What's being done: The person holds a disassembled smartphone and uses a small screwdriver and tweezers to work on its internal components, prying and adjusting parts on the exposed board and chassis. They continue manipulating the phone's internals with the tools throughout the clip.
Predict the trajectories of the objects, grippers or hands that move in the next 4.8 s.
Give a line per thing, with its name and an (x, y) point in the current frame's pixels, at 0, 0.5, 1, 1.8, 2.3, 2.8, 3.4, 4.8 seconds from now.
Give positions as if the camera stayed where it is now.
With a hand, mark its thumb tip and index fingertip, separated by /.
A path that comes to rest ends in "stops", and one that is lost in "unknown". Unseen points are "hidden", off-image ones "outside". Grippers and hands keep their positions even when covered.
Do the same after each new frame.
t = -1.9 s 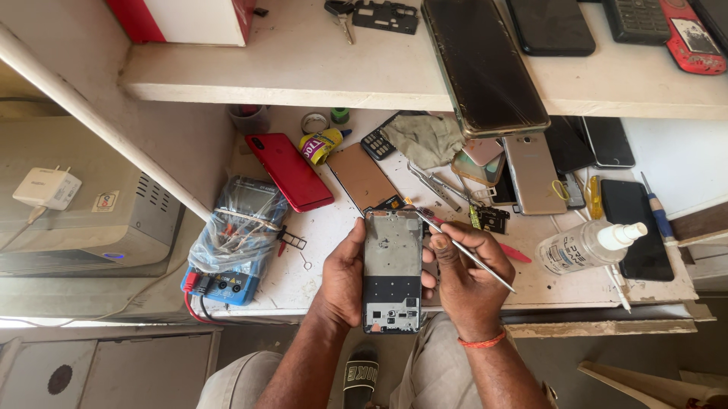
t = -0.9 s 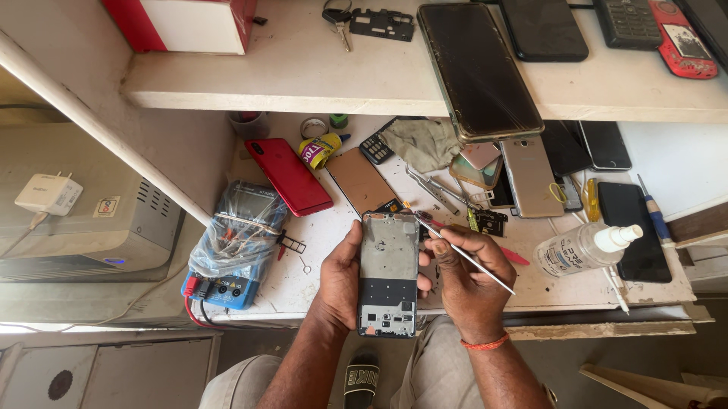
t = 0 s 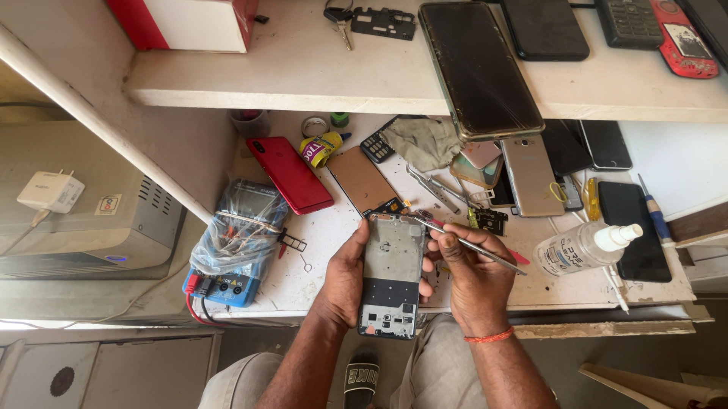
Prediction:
thin metal pry tool: (470, 244) (475, 242) (455, 254) (455, 251) (461, 249) (463, 252) (464, 251) (450, 265)
left hand: (360, 217)/(425, 238) (362, 218)/(425, 239) (368, 222)/(423, 237) (373, 224)/(422, 240) (382, 220)/(429, 240) (379, 223)/(431, 243) (383, 222)/(432, 244) (386, 222)/(421, 232)
right hand: (447, 240)/(447, 229) (455, 239)/(452, 229) (428, 251)/(433, 235) (431, 249)/(434, 235) (440, 243)/(442, 231) (438, 246)/(439, 233) (440, 245)/(440, 234) (420, 251)/(427, 237)

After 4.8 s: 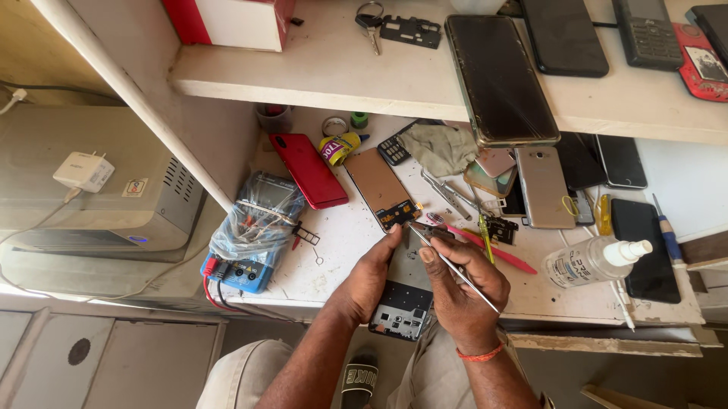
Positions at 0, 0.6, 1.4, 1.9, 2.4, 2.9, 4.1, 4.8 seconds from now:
thin metal pry tool: (454, 268) (456, 266) (466, 268) (449, 269) (449, 271) (431, 281) (434, 276) (428, 286)
left hand: (394, 223)/(428, 236) (395, 227)/(428, 244) (389, 225)/(427, 243) (389, 236)/(419, 245) (390, 237)/(418, 247) (386, 232)/(416, 245) stops
right hand: (425, 253)/(433, 240) (430, 249)/(437, 241) (440, 250)/(445, 244) (424, 253)/(429, 244) (422, 253)/(430, 244) (406, 261)/(413, 254) (409, 256)/(418, 252) (398, 266)/(407, 261)

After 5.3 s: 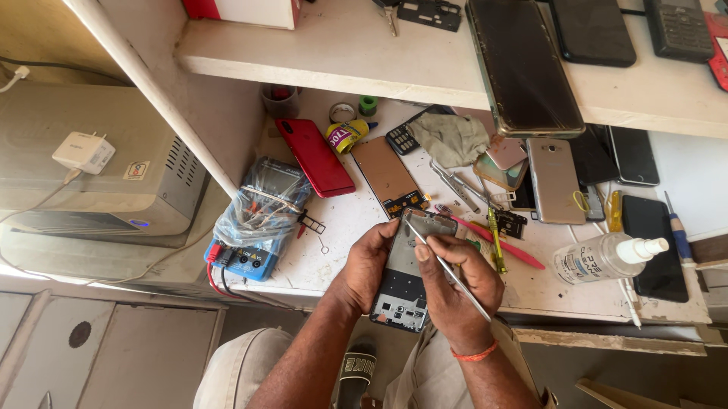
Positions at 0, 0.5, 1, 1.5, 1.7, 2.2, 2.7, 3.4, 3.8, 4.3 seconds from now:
disassembled smartphone chassis: (408, 270) (410, 271) (410, 269) (412, 271) (411, 269) (405, 262) (401, 252) (395, 251) stops
thin metal pry tool: (448, 270) (447, 266) (444, 271) (451, 265) (447, 268) (439, 283) (423, 300) (421, 333) (426, 327) (432, 324)
left hand: (392, 220)/(422, 231) (394, 220)/(423, 232) (391, 218)/(421, 231) (397, 220)/(424, 231) (393, 220)/(421, 230) (386, 215)/(419, 227) (372, 210)/(406, 217) (364, 204)/(418, 215) stops
right hand: (423, 253)/(430, 247) (421, 248)/(429, 242) (416, 254)/(425, 248) (423, 249)/(432, 242) (419, 252)/(430, 248) (405, 266)/(416, 261) (388, 284)/(402, 286) (385, 328)/(399, 328) (390, 329)/(407, 328) (392, 314)/(404, 316)

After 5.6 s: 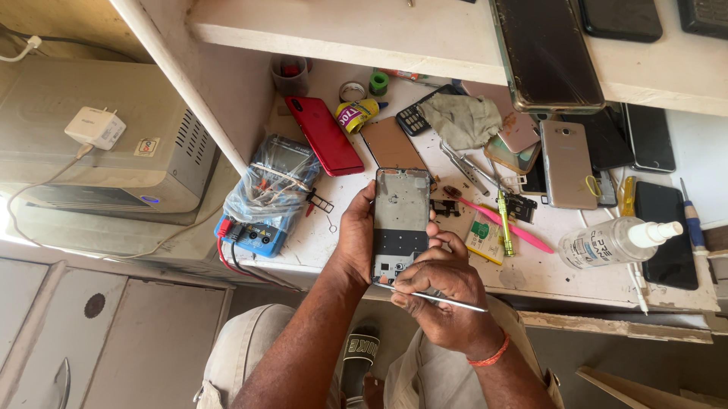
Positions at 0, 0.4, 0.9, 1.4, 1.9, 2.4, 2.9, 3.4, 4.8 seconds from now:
disassembled smartphone chassis: (402, 228) (401, 228) (399, 226) (397, 225) (399, 226) (401, 227) (399, 226) (399, 226) (379, 217)
thin metal pry tool: (431, 298) (428, 298) (421, 302) (417, 310) (422, 302) (428, 301) (421, 303) (427, 299) (415, 314)
left hand: (371, 183)/(423, 192) (371, 182)/(422, 192) (369, 182)/(424, 195) (367, 182)/(421, 192) (369, 182)/(421, 191) (371, 183)/(424, 192) (369, 180)/(424, 195) (369, 181)/(424, 191) (328, 185)/(396, 190)
right hand: (390, 296)/(406, 298) (390, 295)/(405, 296) (383, 294)/(398, 295) (381, 293)/(395, 297) (385, 296)/(402, 296) (391, 298)/(408, 299) (382, 293)/(399, 295) (387, 292)/(401, 293) (408, 285)/(399, 277)

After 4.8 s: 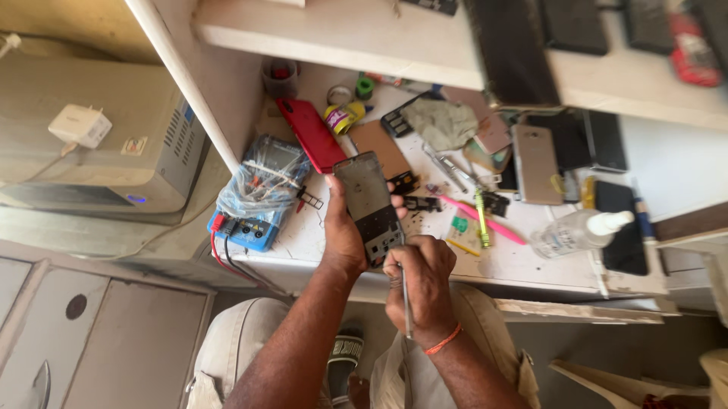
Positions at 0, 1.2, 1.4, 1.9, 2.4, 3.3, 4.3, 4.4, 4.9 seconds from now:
disassembled smartphone chassis: (370, 209) (371, 227) (380, 228) (403, 249) (445, 235) (531, 231) (559, 270) (555, 270) (560, 281)
thin metal pry tool: (405, 295) outside outside (640, 386) (666, 345) outside outside outside outside
left hand: (323, 180)/(385, 185) (322, 166)/(384, 170) (340, 183)/(394, 180) (331, 224)/(429, 203) (342, 180)/(517, 204) (409, 184)/(641, 212) (418, 205)/(687, 209) (418, 208)/(681, 215) (433, 211)/(695, 265)
right hand: (397, 270)/(390, 262) (472, 384)/(466, 355) (482, 385)/(479, 351) (552, 354)/(528, 317) (577, 352)/(554, 330) outside/(573, 407) outside outside outside

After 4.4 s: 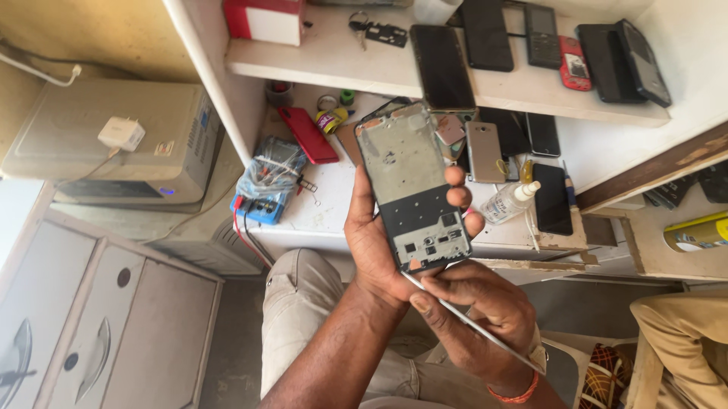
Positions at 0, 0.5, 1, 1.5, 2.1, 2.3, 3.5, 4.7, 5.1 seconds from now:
disassembled smartphone chassis: (412, 187) (415, 193) (424, 191) (427, 193) (422, 199) (422, 194) (435, 195) (434, 202) (423, 205)
thin metal pry tool: (471, 323) (466, 315) (471, 304) (476, 289) (525, 315) (447, 323) (434, 280) (457, 345) (582, 342)
left hand: (358, 167)/(445, 159) (366, 168)/(453, 178) (374, 165)/(460, 176) (376, 168)/(459, 173) (370, 176)/(450, 172) (371, 181)/(442, 170) (403, 188)/(458, 197) (381, 181)/(457, 171) (373, 183)/(440, 168)
right hand: (420, 298)/(426, 280) (421, 299)/(425, 282) (425, 295)/(426, 277) (440, 287)/(430, 275) (474, 283)/(454, 275) (430, 283)/(429, 259) (432, 281)/(440, 270) (432, 295)/(434, 276) (586, 318)/(502, 307)

